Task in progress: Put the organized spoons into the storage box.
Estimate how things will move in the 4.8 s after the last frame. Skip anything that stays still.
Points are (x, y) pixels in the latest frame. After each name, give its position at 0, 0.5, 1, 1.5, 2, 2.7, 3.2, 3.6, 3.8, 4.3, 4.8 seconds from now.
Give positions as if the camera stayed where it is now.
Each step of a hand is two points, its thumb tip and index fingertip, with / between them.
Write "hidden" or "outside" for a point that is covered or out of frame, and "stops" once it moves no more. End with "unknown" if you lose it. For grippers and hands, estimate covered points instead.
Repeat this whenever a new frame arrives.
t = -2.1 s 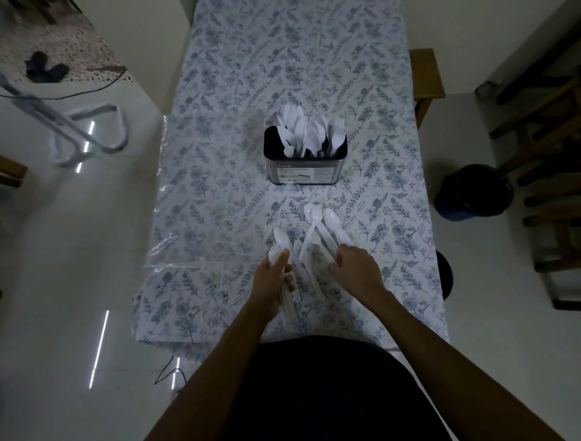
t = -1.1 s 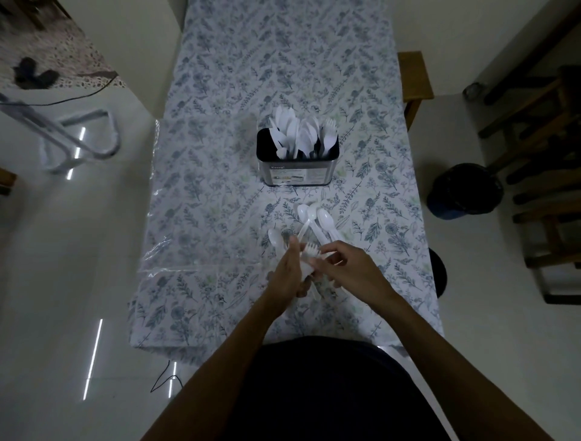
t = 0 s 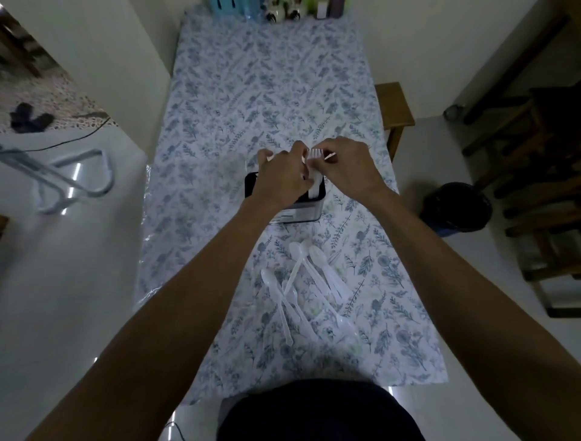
bunch of white plastic spoons: (309, 277) (309, 277) (309, 277) (277, 308) (293, 305) (289, 307) (288, 308) (285, 309) (288, 310) (280, 311) (289, 311)
left hand: (312, 178)/(303, 157) (289, 218)/(279, 204) (339, 321)/(339, 303) (286, 291)/(291, 293) (297, 274)/(305, 281) (290, 278)/(291, 283) (290, 277)/(290, 285) (278, 272)/(292, 279) (271, 269)/(287, 281) (271, 280)/(277, 280) (288, 273)/(291, 279)
right hand: (313, 158)/(317, 161) (336, 243)/(349, 236) (342, 324)/(339, 315) (338, 280)/(343, 283) (306, 311)/(312, 311) (319, 284)/(330, 278) (317, 291)/(316, 289) (307, 307)/(303, 300) (302, 304)/(301, 305) (321, 283)/(330, 283) (341, 288)/(347, 287)

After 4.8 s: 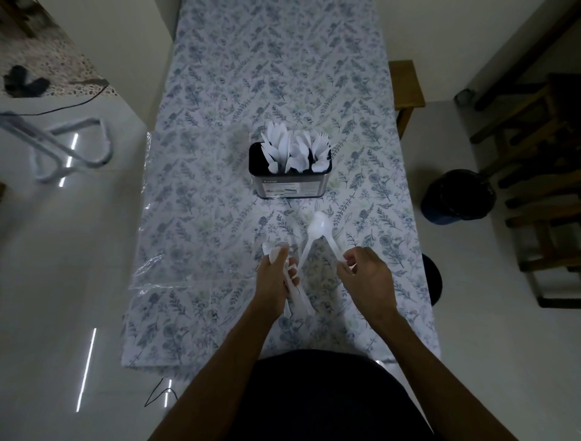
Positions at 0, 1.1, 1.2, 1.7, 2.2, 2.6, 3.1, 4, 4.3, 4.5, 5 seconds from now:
bunch of white plastic spoons: (290, 282) (262, 287) (270, 286) (259, 299) (271, 294) (265, 298) (265, 299) (253, 299) (247, 305) (274, 293) (278, 266)
left hand: (290, 246)/(292, 253) (258, 253)/(257, 260) (261, 250)/(265, 256) (226, 260)/(250, 271) (244, 258)/(272, 265) (256, 269)/(256, 267) (258, 266)/(257, 273) (241, 263)/(241, 269) (234, 264)/(237, 272) (264, 252)/(272, 263) (268, 235)/(278, 237)
right hand: (342, 263)/(348, 263) (302, 262)/(307, 262) (296, 290)/(300, 287) (298, 280)/(309, 283) (282, 295)/(280, 278) (284, 277)/(291, 277) (300, 278)/(308, 278) (267, 272)/(266, 270) (283, 283)/(279, 282) (278, 286)/(283, 273) (294, 264)/(289, 257)

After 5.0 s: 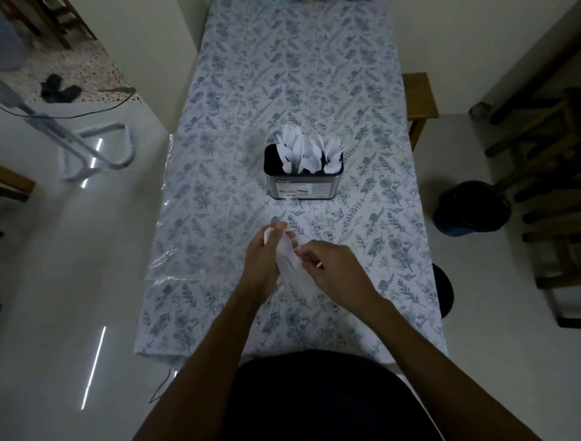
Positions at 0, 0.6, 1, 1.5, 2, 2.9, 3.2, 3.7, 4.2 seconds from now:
bunch of white plastic spoons: (289, 261) (303, 253) (319, 237) (330, 114) (326, 144) (314, 141) (312, 145) (314, 151) (312, 146)
left hand: (280, 231)/(290, 233) (321, 240)/(316, 235) (338, 226)/(333, 223) (354, 89)/(335, 94) (342, 118)/(323, 117) (328, 110)/(312, 110) (321, 124)/(310, 122) (325, 142)/(313, 132) (320, 169)/(305, 132)
right hand: (304, 259)/(300, 252) (303, 281)/(302, 275) (306, 266)/(310, 263) (314, 137)/(327, 132) (309, 155)/(329, 154) (311, 148)/(320, 143) (313, 159)/(319, 153) (329, 155)/(331, 144) (326, 153)/(317, 127)

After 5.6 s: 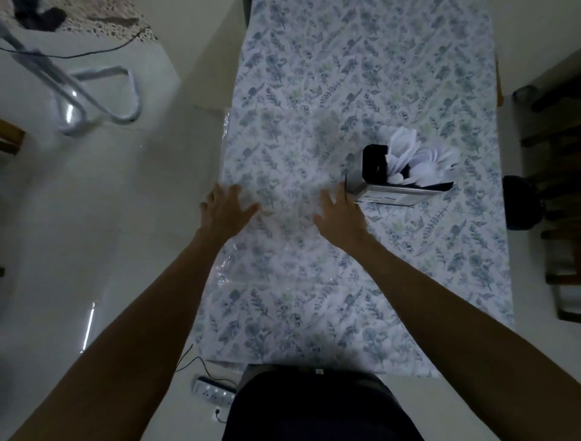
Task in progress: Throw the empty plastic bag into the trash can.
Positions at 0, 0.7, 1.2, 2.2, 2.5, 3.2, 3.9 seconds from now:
clear plastic bag: (280, 200) (257, 215) (294, 192) outside outside outside (545, 305)
left hand: (259, 204)/(236, 189) (206, 200)/(207, 191) (171, 158)/(157, 148) outside (515, 328)/(528, 330) (512, 319)/(494, 278) (506, 318)/(494, 277)
right hand: (317, 213)/(328, 190) (322, 217)/(336, 198) (388, 194)/(391, 176) outside outside outside/(568, 335) (537, 315)/(537, 309)

